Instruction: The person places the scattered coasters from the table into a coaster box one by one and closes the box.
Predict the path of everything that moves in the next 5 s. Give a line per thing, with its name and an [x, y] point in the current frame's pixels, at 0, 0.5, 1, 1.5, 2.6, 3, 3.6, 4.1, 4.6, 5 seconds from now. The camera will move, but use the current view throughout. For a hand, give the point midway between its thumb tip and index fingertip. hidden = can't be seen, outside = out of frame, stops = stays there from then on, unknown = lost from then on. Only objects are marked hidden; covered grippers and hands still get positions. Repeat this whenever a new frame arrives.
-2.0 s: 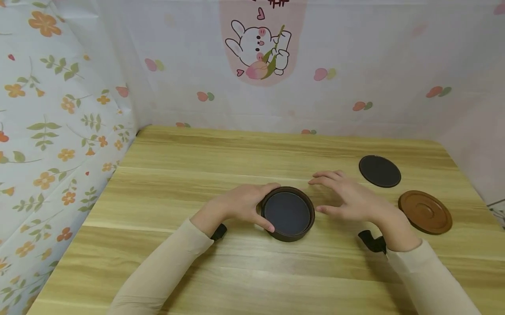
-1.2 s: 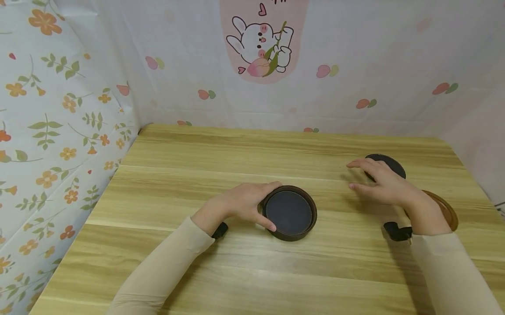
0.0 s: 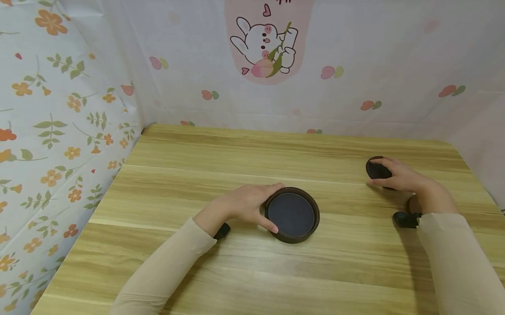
black round coaster: [384, 172] [383, 173] [382, 174] [378, 177] [356, 179] [344, 183] [320, 195] [296, 212] [293, 214] [292, 214]
right hand: [374, 172] [376, 171] [375, 174] [372, 176] [349, 182] [339, 188] [316, 203] [294, 220] [289, 222] [290, 221]

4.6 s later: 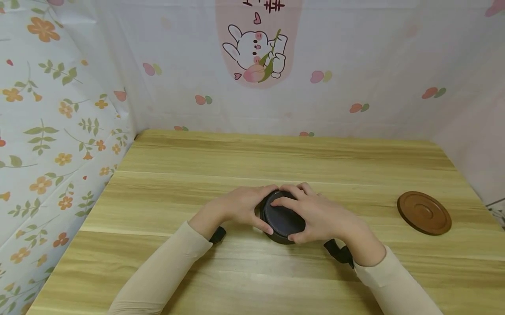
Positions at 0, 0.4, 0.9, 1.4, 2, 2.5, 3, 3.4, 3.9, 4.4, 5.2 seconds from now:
brown wooden round lid: [425, 213] [425, 213] [425, 213] [425, 213] [425, 213] [423, 212] [421, 213] [421, 213] [420, 213] [417, 214] [401, 205]
right hand: [283, 223] [284, 222] [297, 213] [325, 204] [379, 196] [410, 202] [414, 208] [414, 212] [413, 212] [412, 212] [394, 207]

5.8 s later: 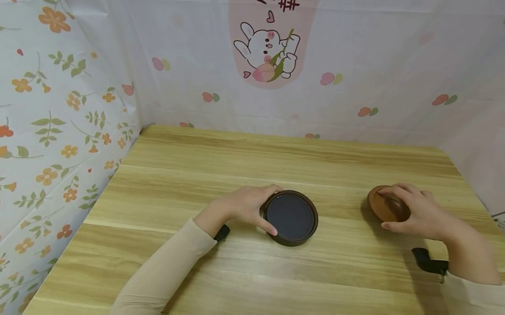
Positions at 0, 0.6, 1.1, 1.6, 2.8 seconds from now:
brown wooden round lid: [391, 207] [376, 204] [360, 203] [336, 204] [294, 214]
right hand: [384, 211] [368, 209] [352, 210] [330, 213] [289, 225]

